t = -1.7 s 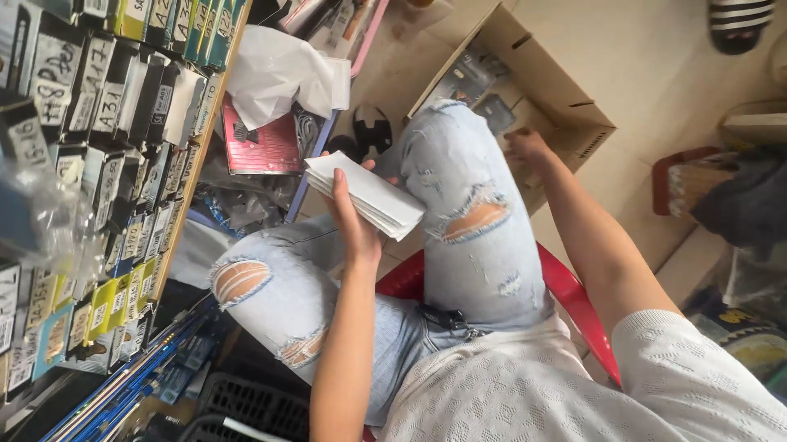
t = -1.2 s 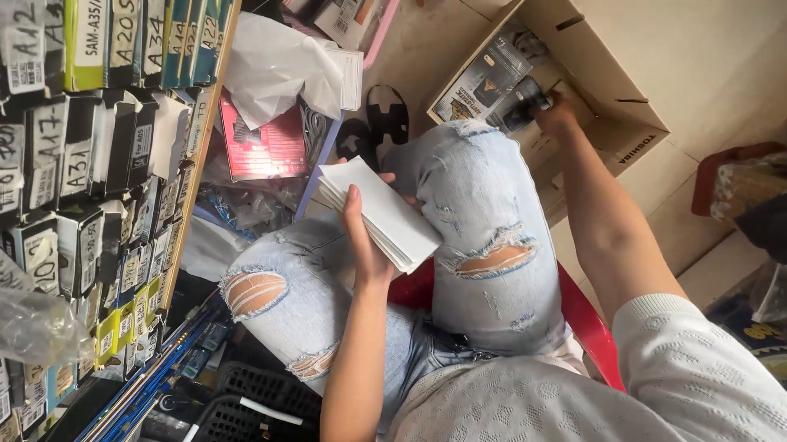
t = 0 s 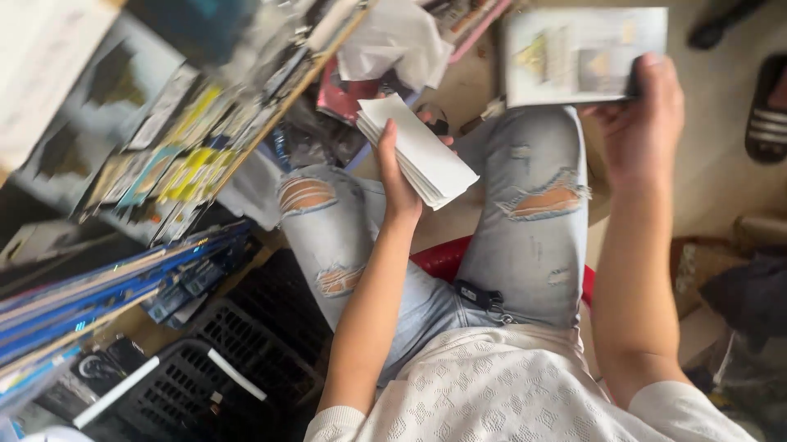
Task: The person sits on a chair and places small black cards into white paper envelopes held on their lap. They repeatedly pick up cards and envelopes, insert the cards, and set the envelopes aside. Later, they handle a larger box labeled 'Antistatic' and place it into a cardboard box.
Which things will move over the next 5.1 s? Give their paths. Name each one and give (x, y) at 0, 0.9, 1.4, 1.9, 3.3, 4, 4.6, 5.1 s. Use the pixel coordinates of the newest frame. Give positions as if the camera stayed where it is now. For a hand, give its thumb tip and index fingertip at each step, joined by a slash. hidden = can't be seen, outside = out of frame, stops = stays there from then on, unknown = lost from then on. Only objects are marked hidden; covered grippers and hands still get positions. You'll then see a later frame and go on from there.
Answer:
stack of white paper envelopes: (418, 151) (354, 149) (360, 144) (335, 144) hidden hidden hidden hidden
silver and black Antistatic box: (584, 56) (506, 131) (498, 138) (476, 154) (478, 116) (481, 121) (430, 139) (456, 193)
left hand: (391, 123)/(402, 103) (316, 141)/(298, 112) (327, 138)/(316, 111) (338, 143)/(292, 118) (396, 136)/(401, 106) (389, 137)/(407, 130) (369, 126)/(379, 105) (431, 148)/(445, 139)
right hand: (646, 60)/(635, 57) (546, 130)/(540, 112) (537, 143)/(529, 131) (521, 160)/(523, 140) (513, 147)/(569, 93) (511, 148)/(563, 93) (482, 163)/(492, 146) (463, 143)/(456, 125)

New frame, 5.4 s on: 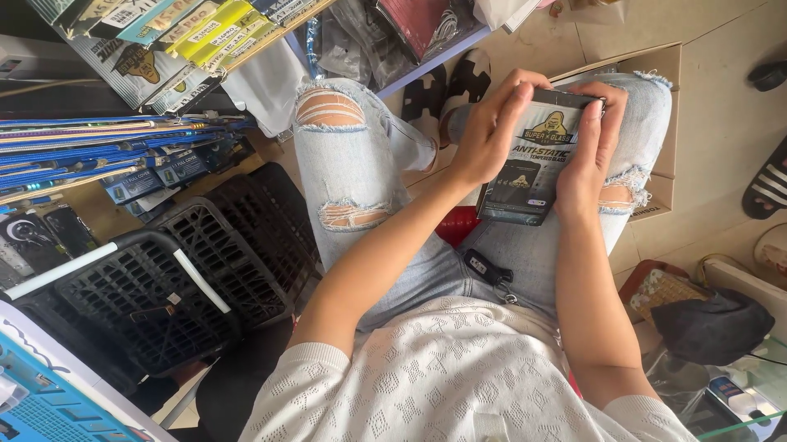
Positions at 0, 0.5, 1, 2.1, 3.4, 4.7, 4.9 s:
silver and black Antistatic box: (537, 157) (540, 162) (536, 165) (527, 110) (619, 114) hidden hidden
left hand: (527, 91)/(549, 95) (534, 95)/(547, 95) (533, 94)/(543, 105) (470, 47)/(475, 69) (570, 99)/(580, 78) (308, 91)/(334, 78) (179, 105)/(232, 96)
right hand: (597, 106)/(577, 98) (602, 105)/(589, 100) (614, 110)/(579, 114) (646, 109)/(583, 83) (617, 107)/(630, 118) unknown

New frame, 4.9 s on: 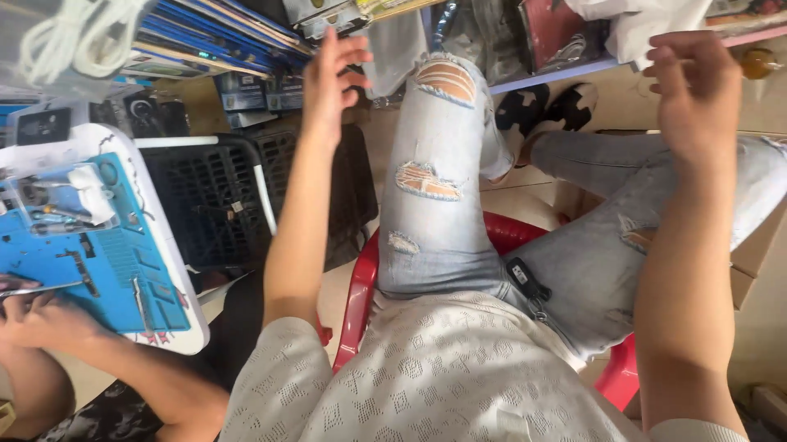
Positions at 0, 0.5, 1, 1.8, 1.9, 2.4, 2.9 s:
silver and black Antistatic box: (317, 12) (322, 18) (360, 112) (735, 47) (728, 41) (752, 45) (729, 37)
left hand: (335, 33)/(372, 44) (340, 40)/(360, 57) (356, 166)/(362, 196) (653, 75)/(659, 75) (640, 69)/(633, 87) (619, 67)/(621, 42) (612, 57)/(641, 81)
right hand: (663, 55)/(656, 50) (637, 80)/(638, 67) (619, 83)/(613, 68) outside outside outside (742, 40)/outside

